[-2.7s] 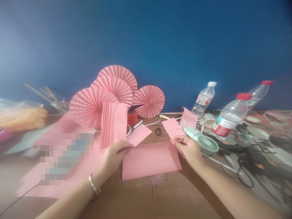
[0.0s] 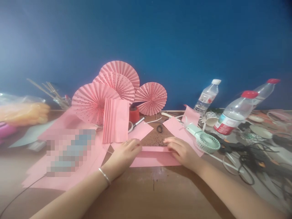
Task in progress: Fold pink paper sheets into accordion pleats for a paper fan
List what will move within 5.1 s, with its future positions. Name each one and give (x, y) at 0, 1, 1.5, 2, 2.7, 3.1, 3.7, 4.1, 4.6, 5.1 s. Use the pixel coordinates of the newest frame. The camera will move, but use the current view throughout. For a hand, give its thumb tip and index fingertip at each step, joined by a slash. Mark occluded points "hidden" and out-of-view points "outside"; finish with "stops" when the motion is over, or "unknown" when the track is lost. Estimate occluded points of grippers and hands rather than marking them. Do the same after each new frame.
left hand: (135, 150)/(140, 152) (144, 164)/(147, 164) (144, 164)/(148, 163) (144, 163)/(147, 163) (144, 164)/(147, 164) (144, 163)/(147, 165) (143, 163)/(146, 164) (143, 163)/(147, 164) (143, 162)/(148, 161) (142, 159)/(148, 156)
right hand: (171, 148)/(167, 151) (168, 161)/(158, 157) (167, 163)/(158, 158) (167, 158)/(158, 157) (169, 159)/(161, 156) (170, 159)/(163, 155) (175, 160)/(167, 154) (175, 159)/(167, 153) (175, 157)/(167, 150) (180, 150)/(168, 145)

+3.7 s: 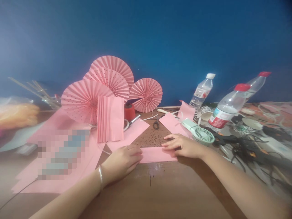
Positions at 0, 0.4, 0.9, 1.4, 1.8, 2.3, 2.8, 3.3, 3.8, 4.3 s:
left hand: (139, 160)/(142, 161) (139, 160)/(143, 161) (139, 159)/(144, 158) (137, 157)/(144, 153) (138, 157)/(144, 154) (138, 157)/(144, 154) (138, 158)/(144, 155) (138, 158)/(144, 156) (137, 159)/(144, 156) (136, 158)/(144, 151)
right hand: (171, 156)/(163, 150) (171, 155)/(163, 150) (170, 152)/(163, 146) (176, 146)/(164, 141) (171, 153)/(164, 143) (171, 142)/(168, 145) (173, 141)/(168, 145) (173, 141)/(169, 145) (172, 143)/(168, 146) (172, 143)/(167, 146)

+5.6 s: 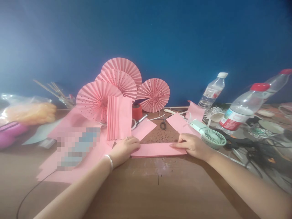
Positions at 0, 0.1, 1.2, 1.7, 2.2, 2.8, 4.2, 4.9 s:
left hand: (131, 147)/(138, 151) (134, 146)/(138, 151) (136, 148)/(136, 154) (136, 149)/(137, 156) (136, 148)/(135, 154) (134, 147)/(135, 155) (133, 148)/(134, 156) (145, 159)/(148, 153)

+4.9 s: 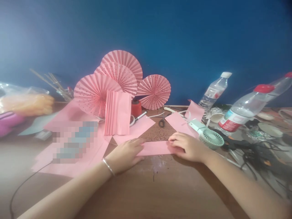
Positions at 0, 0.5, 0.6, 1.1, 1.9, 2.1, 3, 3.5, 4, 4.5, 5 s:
left hand: (141, 155)/(144, 149) (144, 154)/(148, 152) (143, 155)/(148, 154) (142, 157)/(150, 155) (142, 155)/(150, 155) (142, 154)/(149, 155) (146, 152)/(147, 157) (145, 152)/(150, 154) (143, 153)/(151, 148) (142, 150)/(151, 147) (135, 149)/(145, 148)
right hand: (174, 150)/(172, 149) (171, 153)/(165, 153) (172, 153)/(165, 153) (173, 151)/(166, 153) (170, 151)/(165, 152) (170, 151)/(165, 152) (167, 150)/(162, 148) (170, 149)/(156, 144) (170, 149)/(155, 145) stops

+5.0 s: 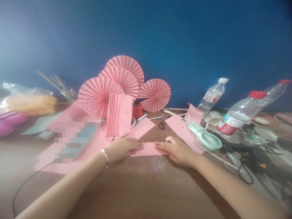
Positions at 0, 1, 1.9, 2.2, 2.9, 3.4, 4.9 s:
right hand: (172, 152)/(155, 146) (174, 147)/(162, 144) (161, 169)/(156, 142) (172, 158)/(171, 135) (151, 170)/(146, 166) (153, 172)/(147, 169) (161, 145)/(157, 149)

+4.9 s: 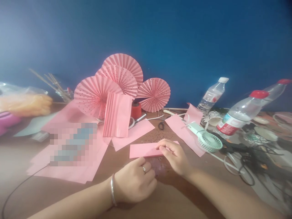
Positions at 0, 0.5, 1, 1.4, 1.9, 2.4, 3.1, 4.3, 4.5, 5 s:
pink paper sheet: (155, 150) (156, 149) (156, 149) (155, 149) (155, 149) (154, 150) (155, 149) (151, 155) (151, 150) (148, 146)
left hand: (154, 180)/(149, 183) (153, 183)/(149, 179) (153, 175)/(159, 170) (153, 174)/(155, 172) (147, 164)/(149, 166) (145, 155)/(150, 150) (137, 158)/(147, 148) (148, 132)/(146, 136) (144, 131)/(146, 131) (150, 134)/(152, 133)
right hand: (161, 147)/(157, 152) (159, 151)/(155, 154) (158, 151)/(154, 157) (157, 154)/(153, 158) (154, 153)/(148, 141) (156, 150)/(152, 143) (162, 151)/(161, 142) (169, 139)/(165, 136) (156, 153)/(153, 150) (166, 143)/(160, 153)

